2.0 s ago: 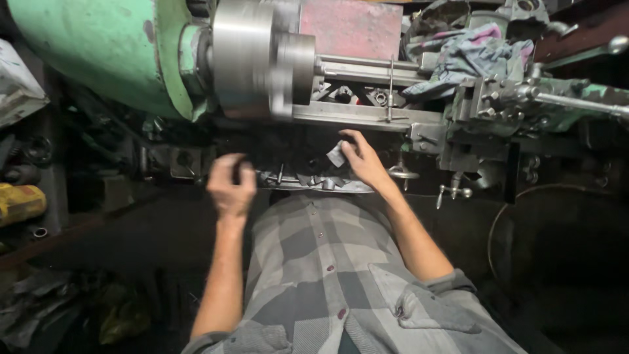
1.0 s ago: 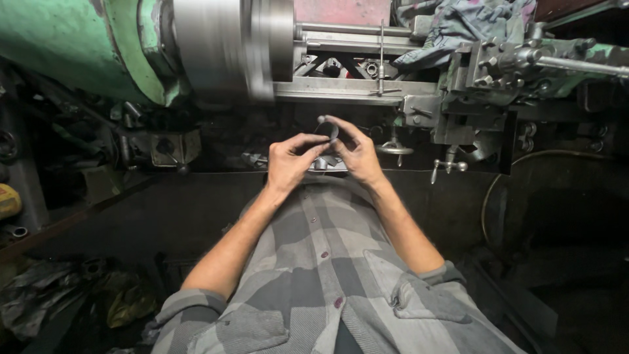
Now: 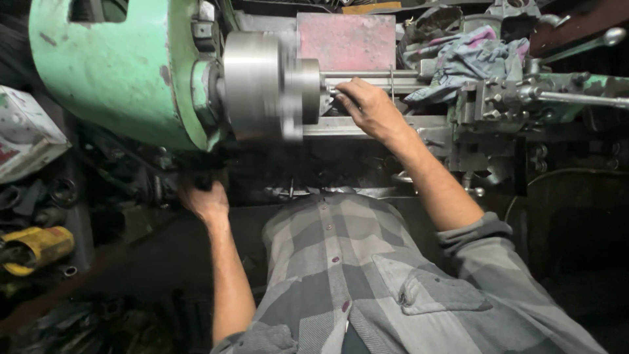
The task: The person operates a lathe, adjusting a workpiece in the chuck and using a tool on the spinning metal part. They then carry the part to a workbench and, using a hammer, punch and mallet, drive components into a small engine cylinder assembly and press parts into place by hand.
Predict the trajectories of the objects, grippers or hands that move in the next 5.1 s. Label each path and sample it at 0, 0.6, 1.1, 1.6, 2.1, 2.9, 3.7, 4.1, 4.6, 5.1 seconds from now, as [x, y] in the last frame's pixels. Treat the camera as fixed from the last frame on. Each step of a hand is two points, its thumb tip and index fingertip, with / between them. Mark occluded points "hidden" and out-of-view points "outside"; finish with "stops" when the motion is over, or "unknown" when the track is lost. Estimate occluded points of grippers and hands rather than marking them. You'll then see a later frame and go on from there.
small piece of sandpaper: [337, 94] [319, 53] [326, 56] [347, 71] [322, 50] [327, 67] [292, 158] [293, 187] hidden hidden
T-handle chuck key: [292, 190] [292, 190] [292, 190] [292, 190] [292, 190] [292, 190] [292, 190] [292, 190] [257, 199] [281, 211]
left hand: [213, 176]/[186, 166] [201, 147]/[180, 139] [206, 149]/[180, 140] [206, 147]/[181, 139] [200, 143]/[175, 135] [203, 152]/[176, 149] [218, 163]/[174, 158] [201, 168]/[168, 165] [139, 187]/[146, 187] [171, 196]/[152, 186]
right hand: [338, 99]/[336, 87] [322, 64]/[320, 54] [331, 68]/[329, 58] [348, 77]/[346, 67] [326, 58]/[324, 47] [332, 76]/[329, 66] [294, 157]/[304, 152] [283, 188]/[287, 183] [264, 204]/[250, 197] [288, 214]/[272, 211]

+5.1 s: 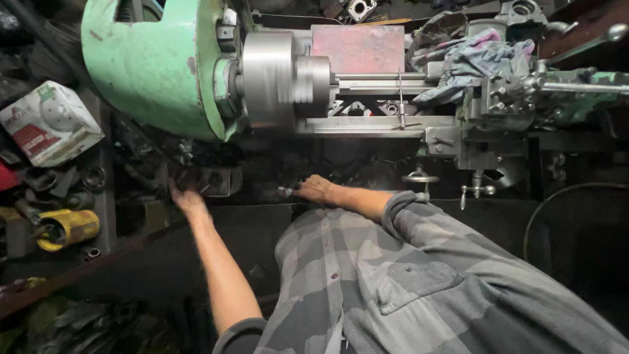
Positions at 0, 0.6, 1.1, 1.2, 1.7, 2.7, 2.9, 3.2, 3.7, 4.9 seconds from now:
round steel lathe chuck: [282, 81] [282, 81] [288, 75] [289, 76] [280, 59] [277, 42] [278, 38] [275, 37] [279, 37] [339, 54]
T-handle chuck key: [292, 190] [313, 174] [354, 111] [347, 102] [332, 63] [334, 105] [327, 101] [334, 103] [331, 102] [292, 181]
left hand: [189, 170]/[173, 160] [220, 176]/[220, 164] [257, 14]/outside [260, 8]/outside [247, 46]/[225, 30] [320, 36]/[317, 5] [326, 45]/[320, 11] [333, 46]/[315, 12] [334, 42]/[318, 27] [329, 170]/[315, 166]
right hand: [299, 193]/[283, 191] [318, 173]/[316, 166] [355, 111]/[356, 99] [348, 102]/[351, 86] [319, 34]/[322, 20] [337, 48]/[344, 6] [328, 43]/[324, 21] [381, 24]/[364, 18] [343, 45]/[342, 39] [448, 98]/[443, 100]

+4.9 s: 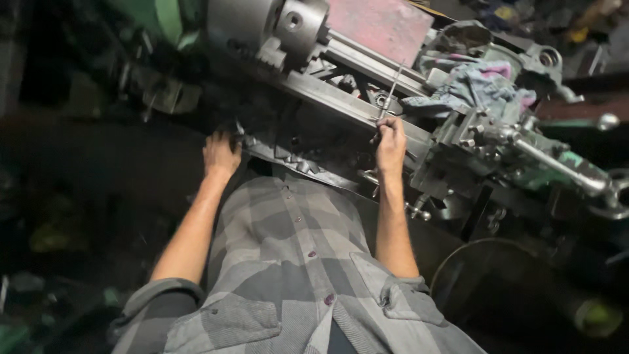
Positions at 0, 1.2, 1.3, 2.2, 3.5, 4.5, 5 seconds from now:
small metal valve guide: hidden [175, 259] [165, 258] hidden outside outside outside
thin steel engine valve: [376, 134] hidden hidden hidden outside outside outside
left hand: [244, 140]/[231, 129] [164, 248]/[168, 250] [150, 247]/[156, 247] outside/[3, 165] outside outside outside
right hand: [383, 122]/[378, 122] outside outside outside outside outside outside

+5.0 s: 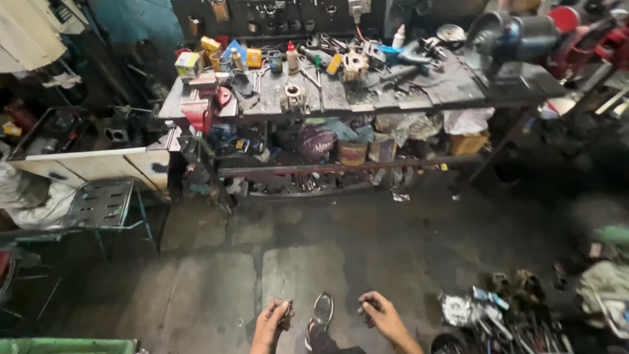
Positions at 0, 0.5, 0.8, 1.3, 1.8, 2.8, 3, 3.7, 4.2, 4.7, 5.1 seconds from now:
small metal valve guide: [288, 307] [288, 204] [276, 168] [277, 107] [300, 76] [306, 64] [301, 65] [300, 64] [286, 61] [288, 58] [294, 64]
thin steel engine valve: [364, 308] [323, 181] [309, 136] [318, 82] [321, 69] [314, 66] [309, 64] [309, 69] [299, 63] [301, 69] [305, 68]
left hand: [286, 302]/[290, 304] [287, 205]/[288, 203] [276, 169]/[279, 169] [279, 106]/[280, 106] [305, 76]/[302, 73] [310, 65]/[309, 62] [304, 64]/[304, 66] [299, 59]/[306, 67] [284, 60]/[290, 62] [287, 58]/[294, 61] [299, 66]/[297, 65]
right hand: [364, 303]/[361, 300] [324, 177]/[321, 177] [310, 133]/[308, 132] [314, 87]/[319, 81] [319, 70]/[317, 70] [313, 67]/[312, 65] [313, 66]/[311, 65] [308, 69]/[308, 70] [306, 64]/[307, 68] [310, 73]/[308, 70] [309, 65]/[310, 72]

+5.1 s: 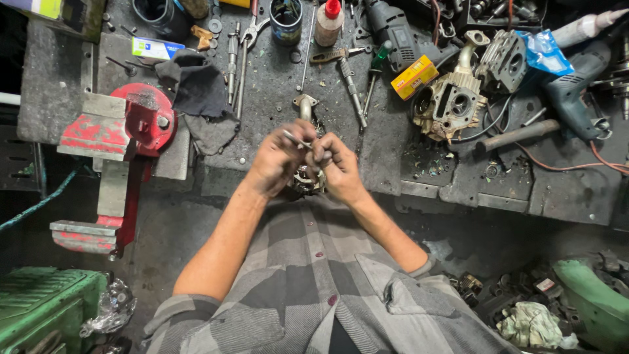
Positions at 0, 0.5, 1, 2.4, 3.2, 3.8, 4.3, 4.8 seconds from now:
small metal valve guide: [292, 137] [295, 126] hidden [298, 146] [298, 137] [315, 125] [326, 193] [315, 188]
thin steel engine valve: [313, 148] [313, 139] hidden [329, 150] [320, 145] [328, 138] [316, 119] [306, 105]
left hand: [299, 154]/[298, 140] [299, 130]/[309, 123] [336, 138]/[340, 118] [305, 152]/[308, 138] [304, 144]/[296, 124] [319, 138]/[327, 106] [340, 206]/[356, 174] [313, 190]/[325, 162]
right hand: [323, 151]/[321, 157] [315, 143]/[318, 140] [327, 136]/[347, 116] [348, 150]/[344, 160] [329, 150]/[324, 154] [324, 143]/[340, 129] [339, 163]/[367, 151] [310, 119]/[314, 104]

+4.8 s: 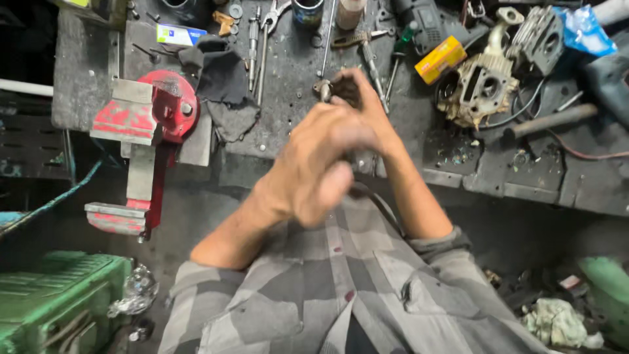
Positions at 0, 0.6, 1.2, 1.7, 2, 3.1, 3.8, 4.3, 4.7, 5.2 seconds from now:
small metal valve guide: [344, 172] [332, 171] [304, 157] [335, 144] [324, 121] hidden hidden hidden hidden hidden
thin steel engine valve: [329, 90] [310, 57] [333, 100] [352, 137] [386, 136] [361, 161] [355, 164] [359, 154] [357, 151] [353, 150]
left hand: [348, 172]/[363, 142] [334, 177]/[337, 162] [304, 165]/[298, 149] [337, 154]/[339, 138] [324, 127]/[324, 116] [315, 132]/[322, 125] [317, 127]/[317, 117] [315, 158]/[325, 130] [314, 157]/[321, 129] [316, 153]/[320, 129]
right hand: [333, 105]/[337, 89] [300, 62]/[302, 53] [316, 146]/[312, 137] [348, 142]/[354, 130] [376, 142]/[382, 127] [367, 162]/[362, 153] [358, 167]/[354, 159] [365, 153]/[360, 149] [362, 147]/[357, 142] [358, 149]/[354, 145]

